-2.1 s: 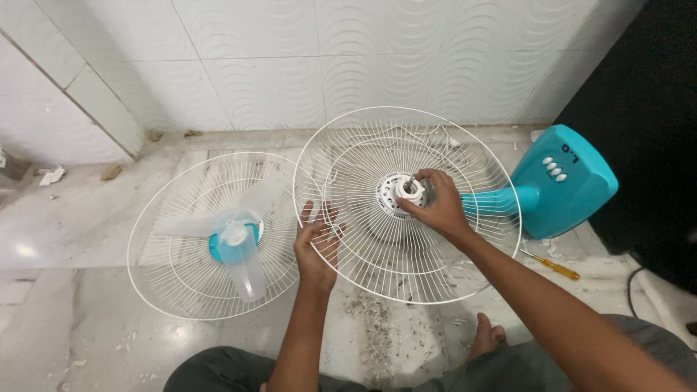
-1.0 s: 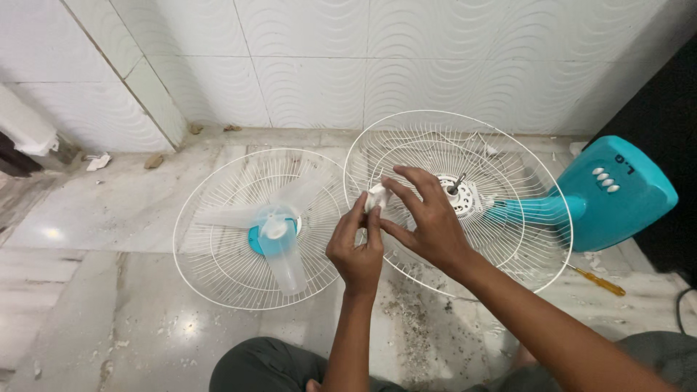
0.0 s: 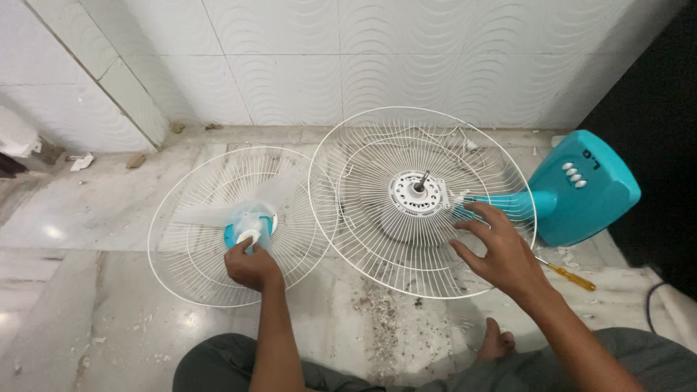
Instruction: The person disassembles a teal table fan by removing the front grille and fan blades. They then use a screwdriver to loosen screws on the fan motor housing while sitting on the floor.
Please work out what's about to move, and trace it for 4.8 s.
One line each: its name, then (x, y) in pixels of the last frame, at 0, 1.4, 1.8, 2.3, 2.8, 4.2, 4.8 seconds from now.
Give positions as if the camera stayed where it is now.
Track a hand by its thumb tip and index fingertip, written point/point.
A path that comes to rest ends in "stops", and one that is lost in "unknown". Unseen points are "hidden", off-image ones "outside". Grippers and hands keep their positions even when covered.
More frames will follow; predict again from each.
white wire grille with perforated white hub ring: (418, 194) (420, 197) (418, 194) (417, 194) (418, 192) (425, 175) (399, 168)
left hand: (257, 246)/(251, 241) (289, 211)/(309, 201) (310, 210)/(311, 193) (308, 209)/(311, 191) (307, 208)/(309, 191) (310, 216)/(304, 183) (288, 218)/(288, 187)
right hand: (453, 246)/(457, 228) (535, 226)/(517, 217) (534, 224)/(520, 209) (536, 223)/(521, 208) (537, 223)/(522, 207) (559, 224)/(537, 201) (557, 228)/(527, 206)

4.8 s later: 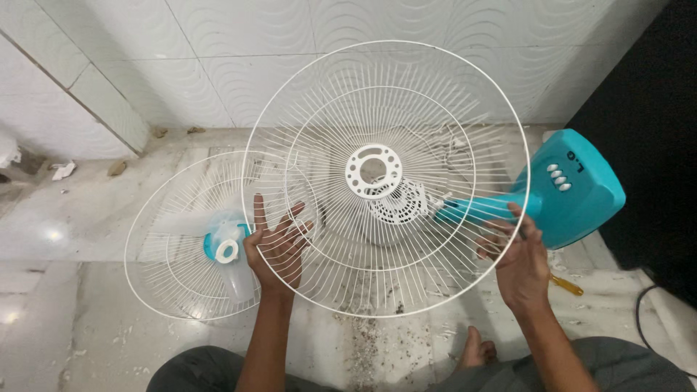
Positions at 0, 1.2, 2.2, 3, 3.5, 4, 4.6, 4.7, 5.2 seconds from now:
white wire grille with perforated white hub ring: (374, 171) (223, 203) (228, 206) (230, 185) (244, 175) stops
left hand: (258, 228)/(261, 194) (187, 276)/(161, 277) (211, 285)/(172, 298) (232, 260)/(193, 285) (235, 231)/(185, 261) (394, 241)/(358, 195) (356, 245)/(359, 207) (355, 246)/(359, 207) (363, 230)/(365, 208)
right hand: (541, 230)/(511, 206) (514, 231)/(489, 221) (514, 229)/(490, 220) (497, 225)/(482, 229) (480, 233)/(475, 234) (468, 242)/(467, 234) (424, 258)/(443, 222) (415, 257)/(438, 219) (394, 253)/(424, 221)

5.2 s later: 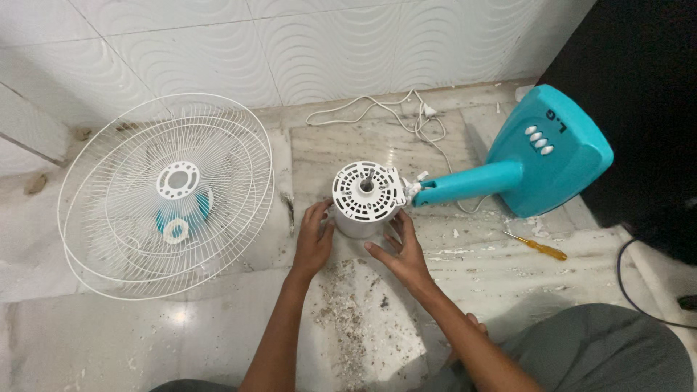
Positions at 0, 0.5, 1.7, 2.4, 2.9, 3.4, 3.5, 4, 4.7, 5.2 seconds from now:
teal table fan body with white motor: (474, 183) (447, 166) (381, 153) (385, 151) (382, 150) (385, 153) stops
yellow-handled screwdriver: (537, 246) (537, 246) (537, 246) (537, 246) (504, 240) (435, 215) (436, 210) (439, 218) (432, 223) (427, 208)
left hand: (332, 224)/(331, 200) (342, 259)/(332, 200) (382, 287)/(351, 240) (391, 280)/(348, 227) (395, 271)/(339, 212) (397, 275)/(347, 210) (402, 281)/(352, 214) (404, 282)/(361, 221) stops
right hand: (367, 246)/(396, 206) (356, 266)/(391, 207) (393, 271)/(385, 215) (481, 222)/(482, 203) (502, 245)/(502, 236) (435, 224)/(433, 207) (437, 223)/(436, 206) (433, 224)/(431, 217) (425, 224)/(424, 219) (417, 210)/(418, 209)

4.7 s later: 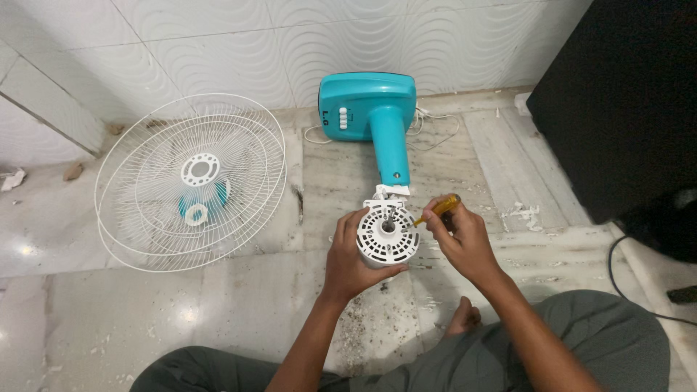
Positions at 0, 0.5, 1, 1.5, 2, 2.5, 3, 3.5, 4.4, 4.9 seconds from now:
yellow-handled screwdriver: (435, 212) (430, 199) (431, 194) (421, 198) (423, 203) (416, 204) (414, 202) (414, 202) (429, 201) (422, 204)
right hand: (428, 214)/(427, 210) (421, 201)/(422, 200) (423, 196)/(425, 194) (411, 204)/(417, 176) (420, 193)/(432, 175) (413, 194)/(425, 187) (409, 197)/(414, 180) (411, 196)/(418, 179) (422, 189)/(440, 185) (416, 194)/(430, 191)

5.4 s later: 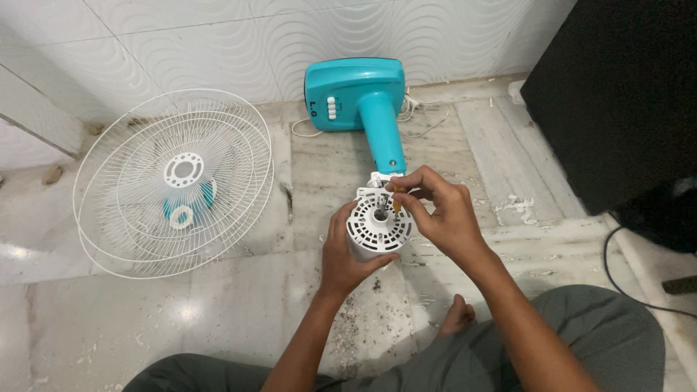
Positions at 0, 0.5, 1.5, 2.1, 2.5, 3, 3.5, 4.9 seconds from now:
yellow-handled screwdriver: (397, 204) (407, 203) (397, 201) (404, 204) (408, 203) (404, 203) (399, 199) (409, 193)
right hand: (397, 196)/(397, 184) (393, 200)/(407, 191) (395, 194)/(395, 177) (389, 203)/(405, 192) (401, 195)/(411, 185) (403, 196)/(408, 182) (405, 193)/(397, 175) (405, 193)/(415, 174)

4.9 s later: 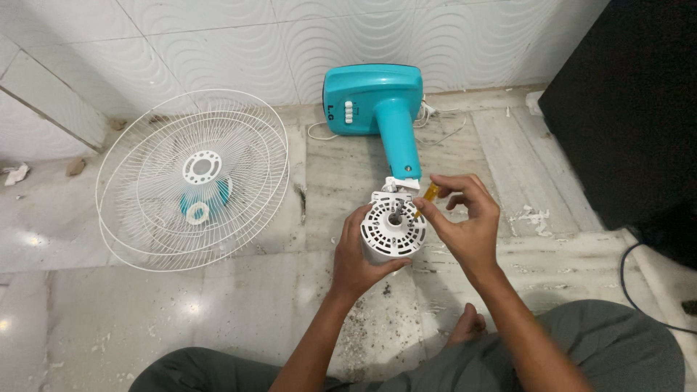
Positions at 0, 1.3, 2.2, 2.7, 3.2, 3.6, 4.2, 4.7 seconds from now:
yellow-handled screwdriver: (426, 199) (422, 199) (416, 205) (416, 204) (417, 209) (416, 211) (420, 208) (423, 210)
right hand: (422, 199)/(433, 181) (433, 196)/(423, 179) (417, 199)/(423, 177) (423, 197)/(415, 180) (405, 210)/(423, 200) (418, 206)/(422, 197) (418, 206)/(429, 188) (417, 207)/(430, 198)

